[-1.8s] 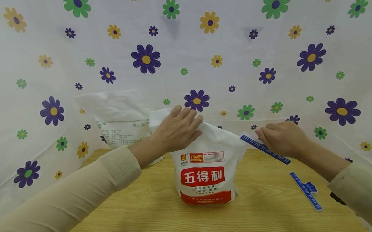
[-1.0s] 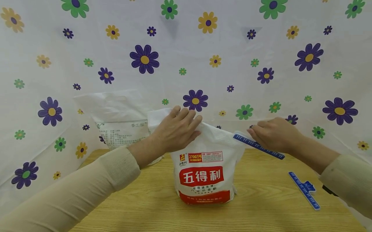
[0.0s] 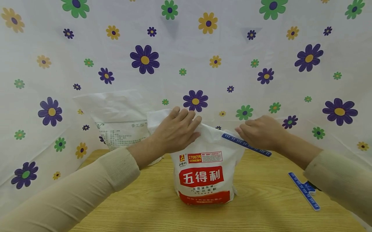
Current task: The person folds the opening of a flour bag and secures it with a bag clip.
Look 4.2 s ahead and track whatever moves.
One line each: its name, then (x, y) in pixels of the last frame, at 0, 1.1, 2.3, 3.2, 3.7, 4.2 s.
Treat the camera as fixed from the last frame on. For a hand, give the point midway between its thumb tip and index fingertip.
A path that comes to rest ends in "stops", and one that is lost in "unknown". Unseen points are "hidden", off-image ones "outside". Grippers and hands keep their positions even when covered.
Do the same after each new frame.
long blue bag clip: (247, 144) (228, 139) (218, 133) (216, 128) stops
left hand: (193, 125) (193, 127) (193, 126) (176, 128) (173, 130) (167, 135)
right hand: (232, 133) (216, 128) (206, 123) (216, 126) (222, 133) (228, 139)

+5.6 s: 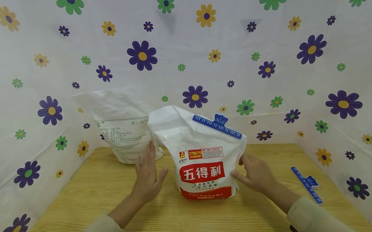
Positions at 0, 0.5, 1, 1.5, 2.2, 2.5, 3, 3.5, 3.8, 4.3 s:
white flour bag with red label: (202, 155) (201, 155) (202, 154) (201, 152) (201, 153) (201, 152) (202, 150) (200, 148) (200, 146) (201, 145)
left hand: (156, 152) (175, 170) (181, 175) (181, 174) (181, 175) (181, 174) (180, 172) (179, 170) stops
right hand: (225, 162) (218, 171) (214, 176) (214, 175) (213, 175) (213, 175) (213, 172) (212, 170) stops

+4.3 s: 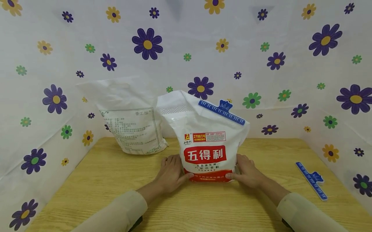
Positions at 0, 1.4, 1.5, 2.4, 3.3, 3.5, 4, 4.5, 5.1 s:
white flour bag with red label: (205, 138) (204, 132) (204, 131) (204, 128) (204, 125) (204, 124) (204, 121) (203, 119) (203, 117)
left hand: (183, 161) (183, 155) (183, 154) (182, 151) (182, 147) (183, 147) (183, 145) (183, 143) (183, 141)
right hand: (216, 161) (218, 155) (218, 154) (217, 151) (216, 148) (217, 147) (218, 144) stops

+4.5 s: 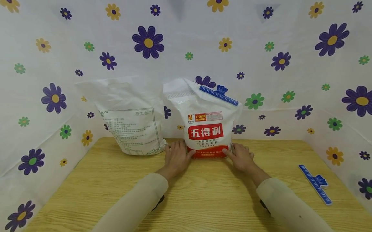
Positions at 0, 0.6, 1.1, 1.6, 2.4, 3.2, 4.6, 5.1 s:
left hand: (184, 144) (184, 142) (184, 141) (182, 143) (171, 145) (163, 150) (148, 152) (136, 152)
right hand: (219, 144) (218, 143) (219, 143) (216, 147) (202, 154) (192, 156) (176, 157) (169, 157)

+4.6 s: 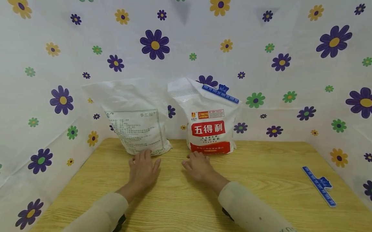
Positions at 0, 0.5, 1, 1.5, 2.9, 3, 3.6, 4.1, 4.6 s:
left hand: (152, 152) (141, 153) (134, 152) (132, 151) (133, 146) (133, 146) (132, 147) (132, 148) (133, 150)
right hand: (179, 157) (172, 157) (169, 156) (166, 153) (161, 148) (160, 148) (161, 151) stops

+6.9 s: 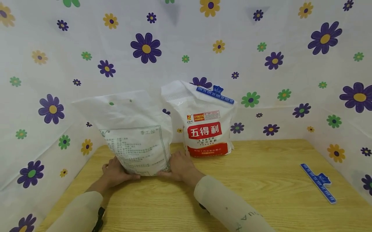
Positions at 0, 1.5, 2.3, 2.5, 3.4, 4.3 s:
white bag with green print: (133, 133) (136, 135) (138, 135) (138, 135) (139, 136) (141, 137)
left hand: (133, 163) (135, 165) (137, 165) (137, 165) (139, 165) (140, 166)
right hand: (161, 163) (163, 166) (166, 166) (166, 166) (165, 166) (167, 168)

